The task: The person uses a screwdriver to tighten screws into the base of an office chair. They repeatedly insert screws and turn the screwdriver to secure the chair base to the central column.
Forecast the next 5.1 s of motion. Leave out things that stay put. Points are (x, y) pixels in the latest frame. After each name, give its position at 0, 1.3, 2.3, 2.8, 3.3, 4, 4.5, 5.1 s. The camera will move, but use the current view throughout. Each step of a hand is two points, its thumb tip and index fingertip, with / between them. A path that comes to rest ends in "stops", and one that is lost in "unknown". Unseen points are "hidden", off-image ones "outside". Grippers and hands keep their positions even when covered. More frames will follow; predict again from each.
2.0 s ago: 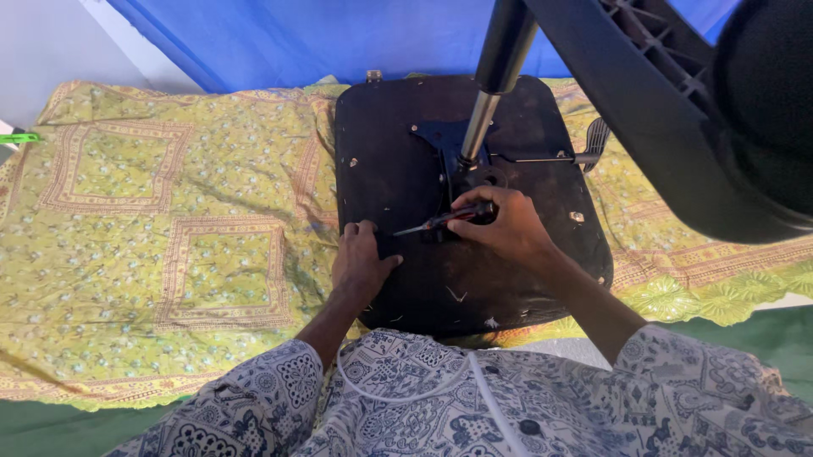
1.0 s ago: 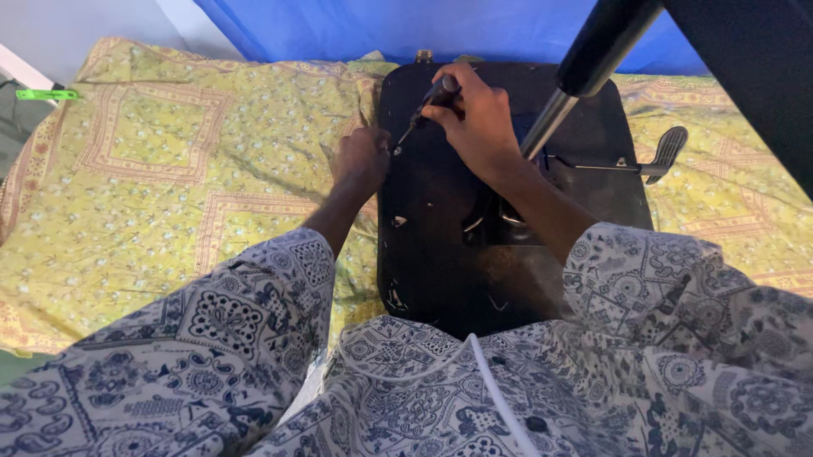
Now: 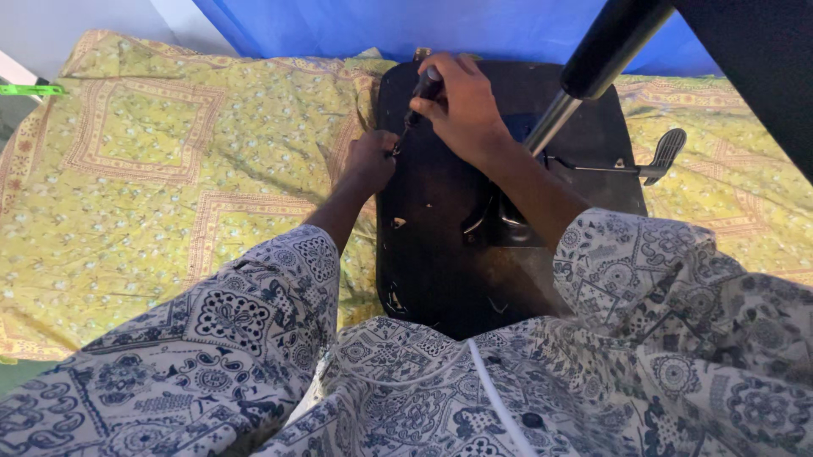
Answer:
left hand: (393, 157)/(397, 133) (419, 134)/(413, 111) (418, 123)/(410, 102) (408, 122)/(410, 106) (423, 123)/(409, 106) (417, 125)/(411, 104) (426, 128)/(409, 107) (429, 127)/(419, 101)
right hand: (415, 105)/(426, 72) (412, 108)/(399, 101) (407, 81)/(431, 59) (409, 84)/(395, 61) (413, 85)/(432, 57) (418, 92)/(429, 56) (412, 95)/(429, 60) (412, 85)/(436, 66)

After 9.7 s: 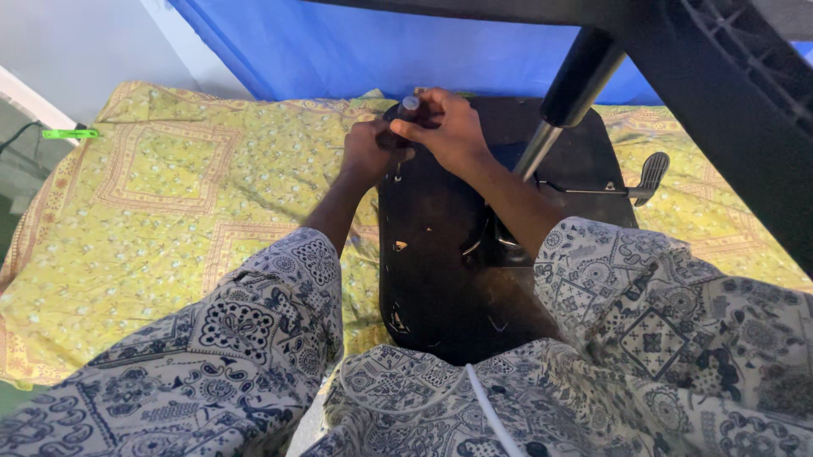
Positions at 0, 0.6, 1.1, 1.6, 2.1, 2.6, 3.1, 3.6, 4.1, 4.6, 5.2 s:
right hand: (400, 128)/(417, 98) (399, 125)/(415, 115) (397, 128)/(411, 102) (405, 121)/(408, 95) (396, 124)/(403, 107) (396, 124)/(410, 109) (400, 122)/(406, 104) (406, 117)/(411, 96) (400, 116)/(406, 102) (396, 120)/(412, 102) (394, 120)/(405, 102)

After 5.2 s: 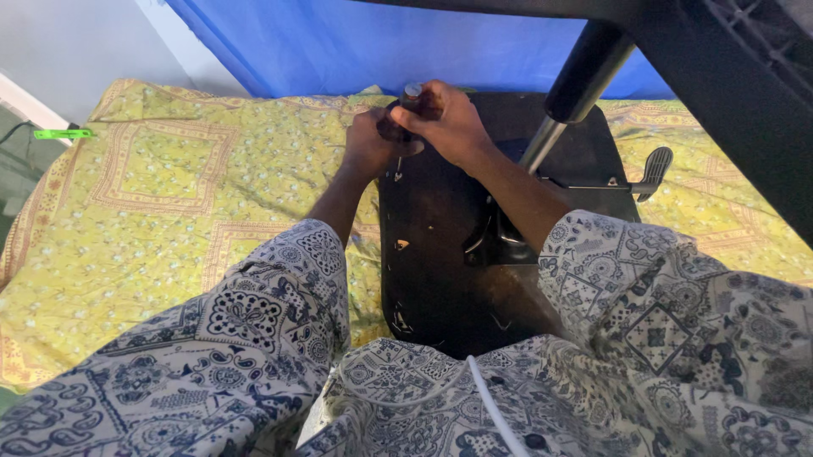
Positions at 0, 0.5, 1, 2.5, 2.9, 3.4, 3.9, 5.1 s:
right hand: (398, 116)/(408, 97) (407, 111)/(407, 91) (408, 114)/(420, 93) (399, 115)/(405, 99) (413, 109)/(422, 88) (402, 109)/(416, 89) (396, 111)/(410, 90) (404, 102)/(401, 93)

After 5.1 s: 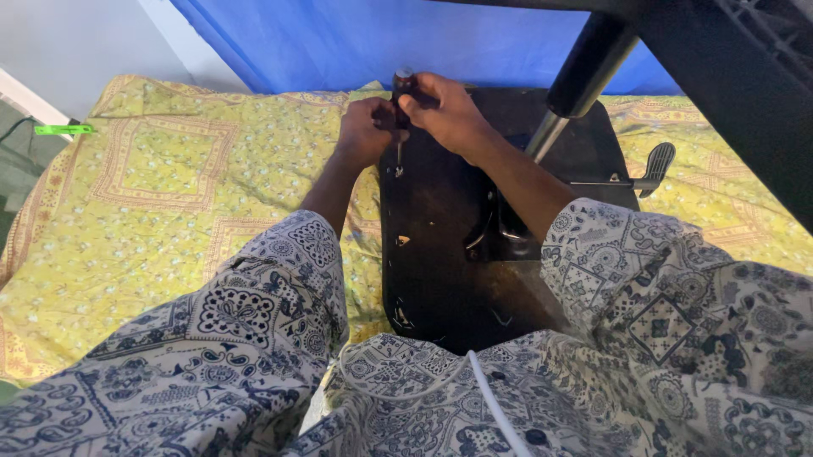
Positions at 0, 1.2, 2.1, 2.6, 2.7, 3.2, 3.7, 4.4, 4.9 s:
right hand: (401, 98)/(397, 88) (398, 97)/(404, 78) (395, 107)/(400, 92) (390, 106)/(400, 86) (393, 106)/(402, 91) (387, 111)/(395, 91) (395, 96)/(403, 80) (389, 102)/(391, 82) (395, 100)/(400, 80)

